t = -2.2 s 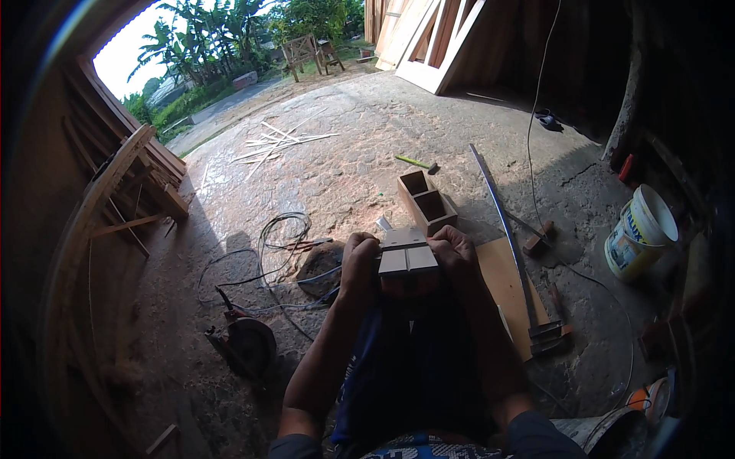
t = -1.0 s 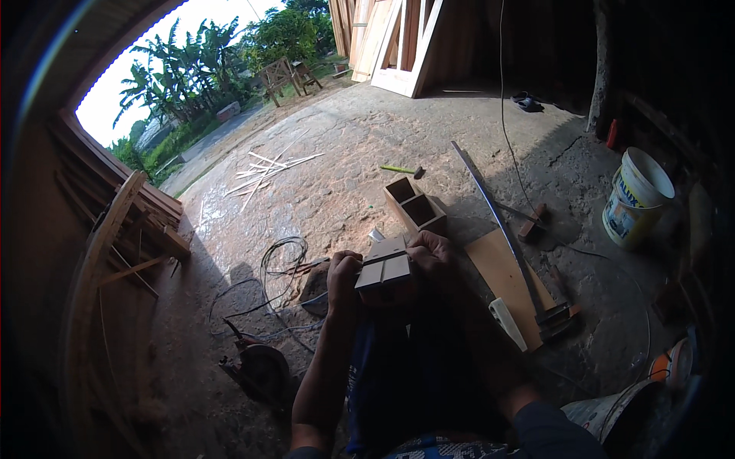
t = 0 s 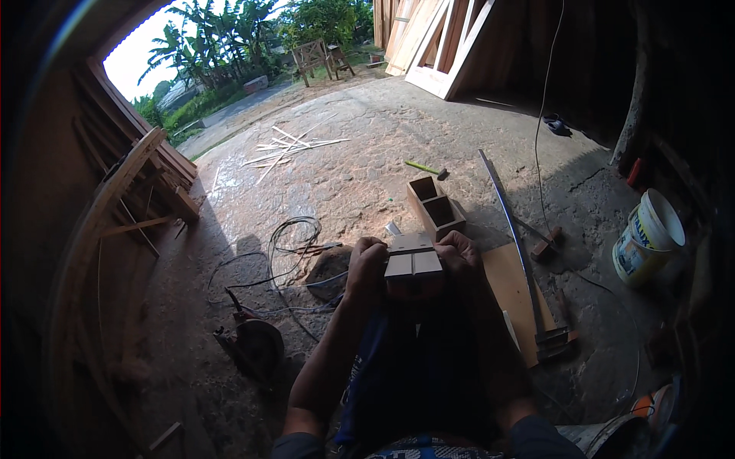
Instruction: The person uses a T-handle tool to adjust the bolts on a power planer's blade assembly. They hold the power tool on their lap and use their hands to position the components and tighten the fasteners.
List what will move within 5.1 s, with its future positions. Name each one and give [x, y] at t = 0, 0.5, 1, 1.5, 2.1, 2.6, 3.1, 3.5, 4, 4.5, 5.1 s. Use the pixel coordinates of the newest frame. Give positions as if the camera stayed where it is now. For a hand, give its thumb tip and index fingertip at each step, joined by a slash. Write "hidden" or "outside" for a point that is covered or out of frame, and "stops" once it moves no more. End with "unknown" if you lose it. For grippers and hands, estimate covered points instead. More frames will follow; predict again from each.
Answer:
silver and orange power planer: [411, 254] [411, 254] [409, 254] [406, 254] [406, 254] [408, 255] [408, 255] [406, 255] [408, 258] [411, 294] [411, 294]
left hand: [385, 252]/[385, 245] [384, 254]/[384, 246] [381, 251]/[384, 248] [378, 252]/[381, 247] [379, 251]/[382, 245] [382, 255]/[384, 248] [380, 256]/[383, 249] [377, 256]/[381, 249] [377, 260]/[381, 251] [371, 296]/[368, 280] [371, 302]/[366, 281]
right hand: [438, 245]/[439, 253] [438, 245]/[438, 253] [436, 247]/[436, 253] [435, 248]/[435, 253] [434, 248]/[435, 254] [435, 247]/[435, 253] [435, 246]/[435, 253] [434, 247]/[434, 253] [437, 249]/[435, 253] [445, 304]/[445, 301] [453, 324]/[455, 321]

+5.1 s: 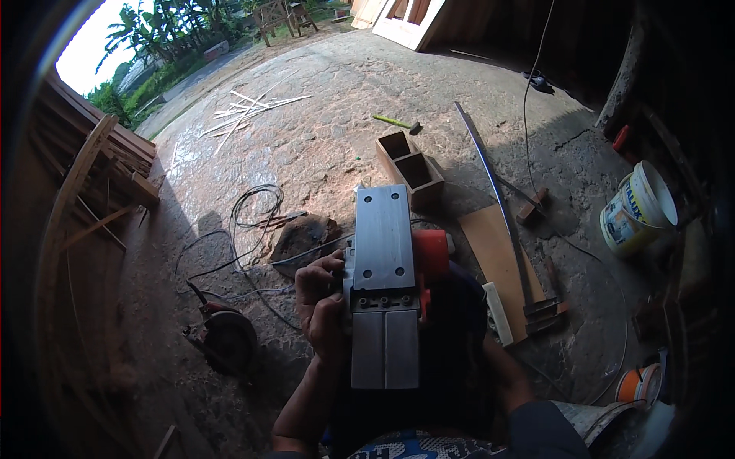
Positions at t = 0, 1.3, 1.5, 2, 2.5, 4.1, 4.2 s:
T-handle socket wrench: hidden [422, 204] [417, 193] [384, 196] [365, 182] [341, 183] [339, 184]

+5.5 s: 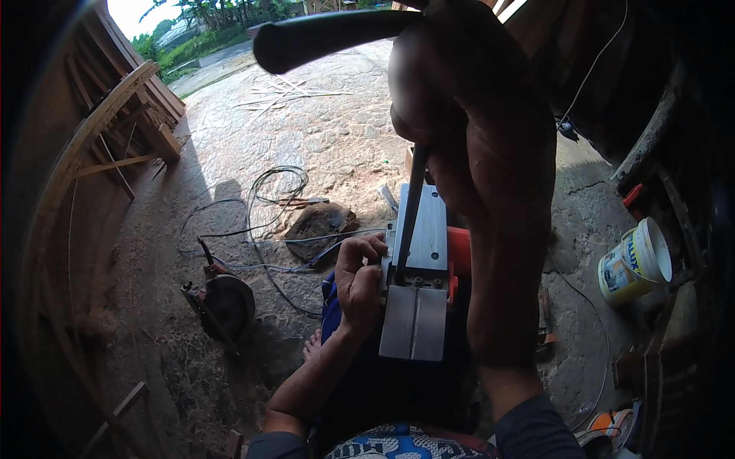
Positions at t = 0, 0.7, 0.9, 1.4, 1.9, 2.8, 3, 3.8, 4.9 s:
silver and orange power planer: [418, 272] [417, 270] [420, 270] [419, 270] [419, 270] [420, 270] [421, 271] [420, 268] [419, 235]
T-handle socket wrench: [419, 164] [421, 162] [494, 145] [517, 173] [504, 174] [496, 182] [494, 204] [534, 153] [481, 195]
left hand: [374, 275]/[374, 256] [373, 270]/[376, 256] [374, 270]/[376, 257] [374, 271]/[375, 256] [374, 272]/[375, 257] [374, 271]/[378, 259] [375, 272]/[379, 260] [375, 255]/[380, 249] [375, 211]/[387, 224]
right hand: [441, 1]/[411, 1] [439, 1]/outside [587, 6]/outside [602, 76]/outside [579, 67]/[538, 18] [533, 38]/[523, 9] [532, 45]/[535, 12] [593, 40]/[578, 26] [459, 189]/[458, 189]

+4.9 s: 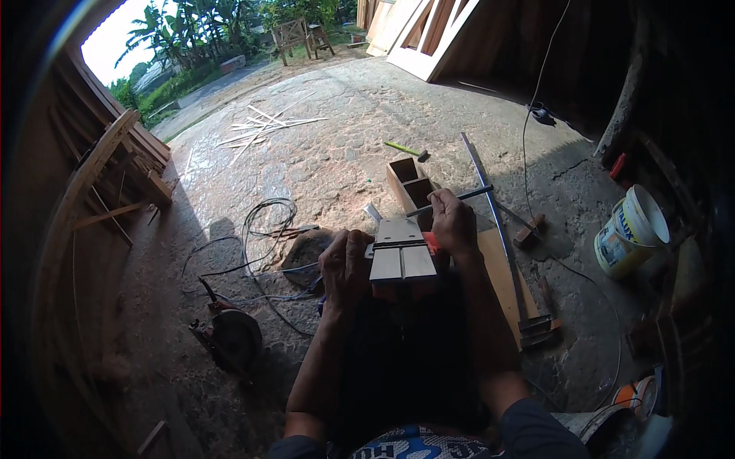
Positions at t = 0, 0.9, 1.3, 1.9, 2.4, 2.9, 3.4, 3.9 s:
left hand: [354, 232]/[368, 242] [361, 238]/[365, 244] [358, 235]/[365, 247] [357, 233]/[365, 245] [355, 242]/[364, 251] [361, 245]/[361, 253] stops

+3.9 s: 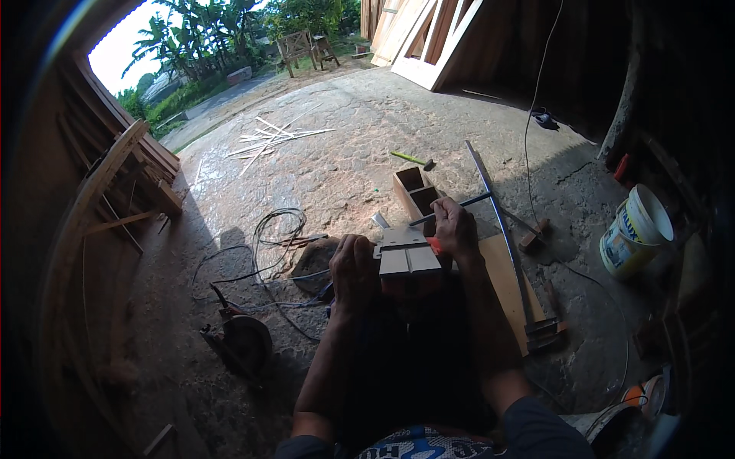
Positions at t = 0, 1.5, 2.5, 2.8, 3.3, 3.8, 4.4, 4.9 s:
silver and orange power planer: [405, 248] [396, 249] [399, 248] [399, 249] [397, 249] [403, 261] [408, 289] [409, 289]
T-handle socket wrench: [458, 207] [451, 206] [451, 206] [452, 206] [451, 207] [456, 207] [482, 182] [452, 189]
left hand: [373, 250]/[368, 252] [356, 242]/[362, 253] [358, 241]/[365, 252] [359, 244]/[364, 253] [356, 240]/[362, 252] [366, 263]/[364, 273] [368, 294]/[371, 300] [370, 295]/[372, 299]
right hand: [437, 204]/[436, 204] [431, 205]/[433, 208] [432, 206]/[432, 208] [431, 205]/[433, 208] [431, 205]/[432, 207] [432, 203]/[433, 202] [527, 10]/[509, 53] [472, 36]/[460, 82]

